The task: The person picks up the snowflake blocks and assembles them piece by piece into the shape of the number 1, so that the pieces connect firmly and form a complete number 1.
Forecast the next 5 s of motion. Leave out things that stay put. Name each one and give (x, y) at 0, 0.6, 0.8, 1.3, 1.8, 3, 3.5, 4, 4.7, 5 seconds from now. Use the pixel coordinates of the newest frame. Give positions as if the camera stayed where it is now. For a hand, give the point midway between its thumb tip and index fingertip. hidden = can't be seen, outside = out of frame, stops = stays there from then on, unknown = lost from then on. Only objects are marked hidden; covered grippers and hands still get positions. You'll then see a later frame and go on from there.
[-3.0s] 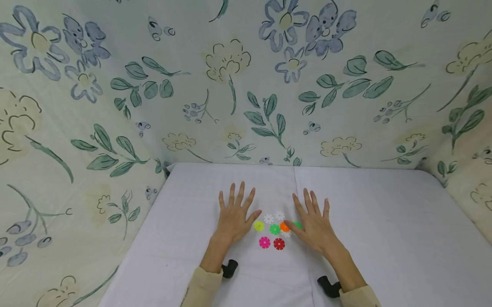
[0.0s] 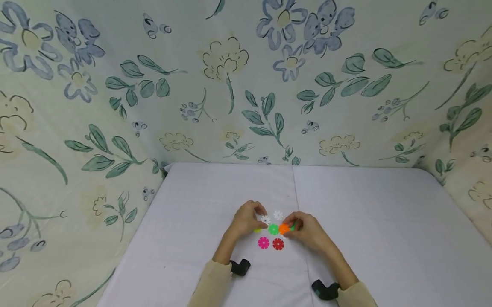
white snowflake block: (266, 220) (266, 216) (269, 217) (272, 213) (274, 211) (277, 209) (273, 210) (267, 209) stops
orange snowflake block: (284, 229) (284, 225) (284, 220) (283, 214) (283, 211) (284, 208) (282, 209) (275, 208) stops
left hand: (271, 222) (271, 216) (273, 217) (277, 215) (278, 213) stops
right hand: (288, 230) (289, 223) (289, 219) (289, 214) (288, 212) (290, 209) (288, 211) (297, 213) (295, 228) (295, 228)

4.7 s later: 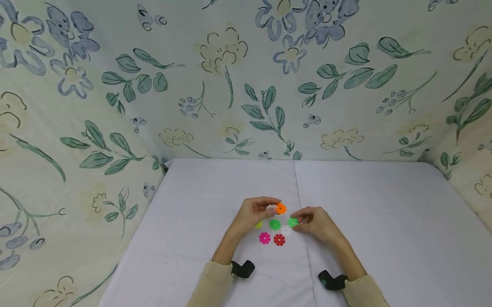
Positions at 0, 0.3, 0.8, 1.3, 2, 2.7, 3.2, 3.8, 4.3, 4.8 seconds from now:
green snowflake block: (293, 222) (294, 222) (292, 213) (288, 206) (287, 206) stops
right hand: (297, 224) (297, 224) (297, 214) (295, 208) (293, 207) stops

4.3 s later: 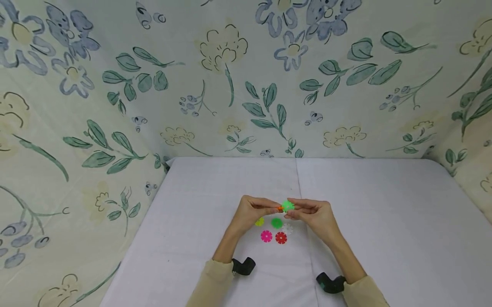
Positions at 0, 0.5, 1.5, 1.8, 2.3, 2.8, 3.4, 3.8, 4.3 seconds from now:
orange snowflake block: (281, 209) (278, 207) (278, 206) (274, 205) (270, 206) (266, 203) stops
green snowflake block: (288, 206) (285, 205) (285, 203) (283, 204) (280, 206) (275, 203) stops
right hand: (293, 207) (291, 206) (291, 205) (289, 206) (289, 206) (291, 212) (291, 228) stops

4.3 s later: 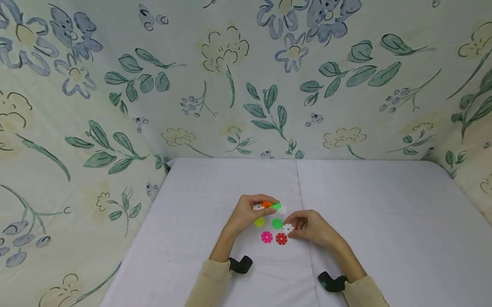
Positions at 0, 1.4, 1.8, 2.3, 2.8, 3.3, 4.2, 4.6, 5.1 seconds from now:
white snowflake block: (288, 229) (286, 207) (286, 207) (286, 206) (285, 206) (285, 209) (284, 206) (281, 206) (279, 208)
right hand: (291, 231) (293, 209) (293, 208) (292, 207) (292, 207) (291, 209) (289, 207) stops

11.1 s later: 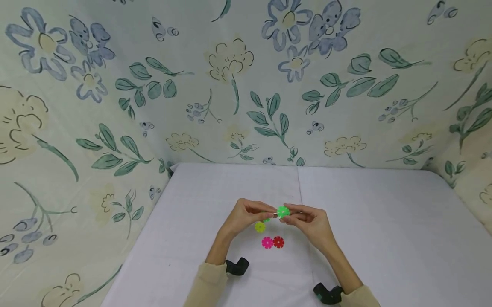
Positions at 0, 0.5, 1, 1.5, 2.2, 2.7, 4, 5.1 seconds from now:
green snowflake block: (267, 220) (266, 222) (265, 222) (264, 214) (260, 212) (254, 212) stops
white snowflake block: (275, 214) (275, 216) (274, 215) (272, 214) (267, 213) (262, 212) stops
green snowflake block: (284, 211) (283, 213) (281, 213) (280, 213) (276, 214) (270, 212) stops

